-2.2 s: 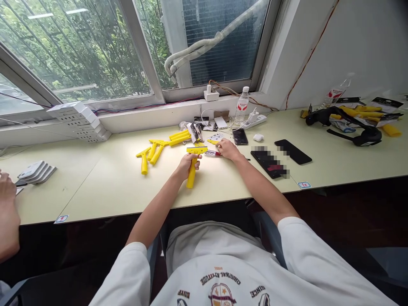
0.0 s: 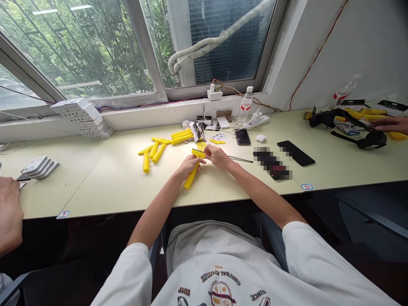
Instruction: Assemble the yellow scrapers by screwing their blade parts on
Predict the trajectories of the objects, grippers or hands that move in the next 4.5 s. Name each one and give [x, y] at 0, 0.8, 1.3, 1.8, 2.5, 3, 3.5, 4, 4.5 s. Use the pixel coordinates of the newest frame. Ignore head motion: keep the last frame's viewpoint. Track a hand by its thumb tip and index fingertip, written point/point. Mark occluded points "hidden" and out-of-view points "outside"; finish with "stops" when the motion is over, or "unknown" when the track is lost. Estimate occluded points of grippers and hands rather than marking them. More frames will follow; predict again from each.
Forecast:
screwdriver with clear and red handle: [228, 156] [228, 156] [222, 154] [225, 148] [230, 138] [229, 139] [226, 140] stops
right hand: [207, 156]/[206, 154] [203, 158]/[207, 154] [215, 154]/[215, 150] unknown

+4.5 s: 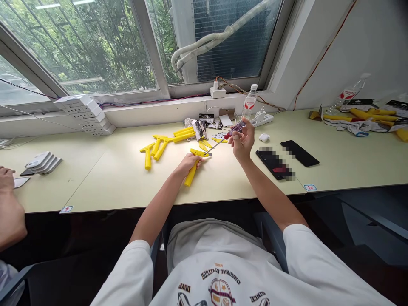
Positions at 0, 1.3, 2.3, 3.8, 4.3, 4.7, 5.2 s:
screwdriver with clear and red handle: [227, 137] [229, 154] [229, 160] [229, 142] [235, 137] stops
right hand: [235, 131]/[240, 117] [224, 142]/[225, 139] [213, 157]/[212, 156] [232, 131]/[237, 126] [239, 127]/[249, 119] [236, 128]/[245, 120] [237, 129]/[246, 120]

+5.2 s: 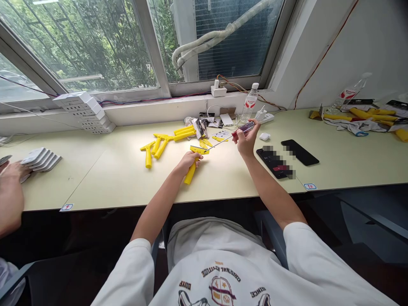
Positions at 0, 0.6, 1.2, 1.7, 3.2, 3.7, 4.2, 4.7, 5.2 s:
screwdriver with clear and red handle: [234, 135] [234, 135] [220, 133] hidden [219, 136] [221, 136] stops
right hand: [238, 127]/[246, 119] [238, 131]/[248, 123] [222, 133]/[228, 116] unknown

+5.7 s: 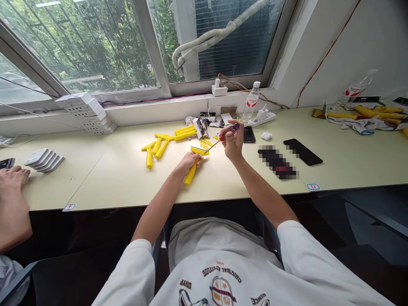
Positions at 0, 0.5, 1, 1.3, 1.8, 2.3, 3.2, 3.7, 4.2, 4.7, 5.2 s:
screwdriver with clear and red handle: [222, 138] [221, 138] [221, 139] [220, 138] [220, 138] [220, 138] [220, 138] [219, 137] [220, 138] [234, 130] [233, 148]
left hand: [204, 157]/[201, 158] [204, 157]/[201, 158] [204, 157]/[201, 157] [204, 157]/[202, 157] [204, 157]/[201, 157] [204, 157]/[201, 157] [204, 158]/[201, 157] [204, 158]/[201, 157] [204, 157]/[201, 157] [202, 153]/[200, 152] [197, 145]/[199, 150]
right hand: [227, 133]/[228, 124] [225, 132]/[230, 122] [223, 133]/[231, 126] [227, 133]/[228, 122] [225, 134]/[226, 123] [224, 134]/[228, 124] [222, 133]/[228, 127] [226, 131]/[226, 130] [223, 131]/[227, 130] [226, 125]/[225, 130] [229, 148]/[229, 146]

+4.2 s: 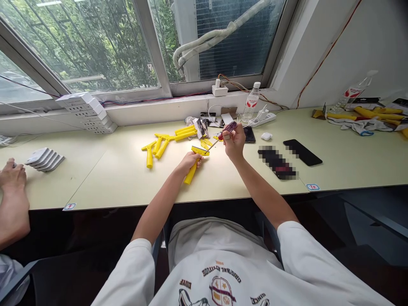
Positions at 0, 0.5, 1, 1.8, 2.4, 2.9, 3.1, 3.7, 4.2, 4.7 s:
yellow T-shaped scraper: [194, 165] [194, 164] [195, 163] [194, 164] [195, 163] [196, 162] [195, 163] [198, 160] [199, 157] [195, 152]
screwdriver with clear and red handle: [221, 138] [234, 130] [233, 149] stops
left hand: [204, 157]/[201, 157] [202, 153]/[200, 152] [197, 145]/[199, 150] [199, 151]/[197, 150] [202, 152]/[201, 152] [204, 151]/[202, 152] [204, 152]/[203, 152] [205, 159]/[200, 148] [204, 161]/[207, 152] [199, 156]/[203, 148]
right hand: [223, 131]/[227, 130] [226, 125]/[225, 130] [230, 148]/[230, 146] [215, 147]/[215, 147] [211, 146]/[211, 147] [205, 152]/[206, 152] [204, 154]/[206, 149] [208, 153]/[210, 152] [208, 148]/[210, 151] [216, 138]/[214, 145]

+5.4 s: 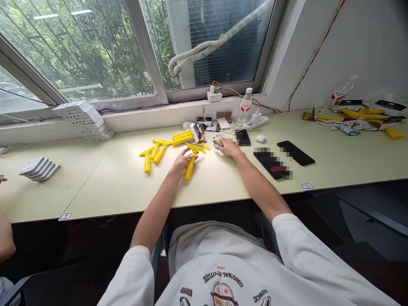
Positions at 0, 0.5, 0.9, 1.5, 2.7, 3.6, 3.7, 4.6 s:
left hand: [196, 155]/[191, 148] [196, 156]/[191, 148] [196, 156]/[193, 149] [198, 160]/[196, 151] [202, 162]/[201, 153] stops
right hand: [216, 146]/[218, 142] [218, 136]/[217, 136] [213, 138]/[214, 138] [206, 148]/[204, 149] [205, 153]/[204, 151] [205, 156]/[205, 154] [205, 156]/[205, 155] [204, 154]/[203, 152]

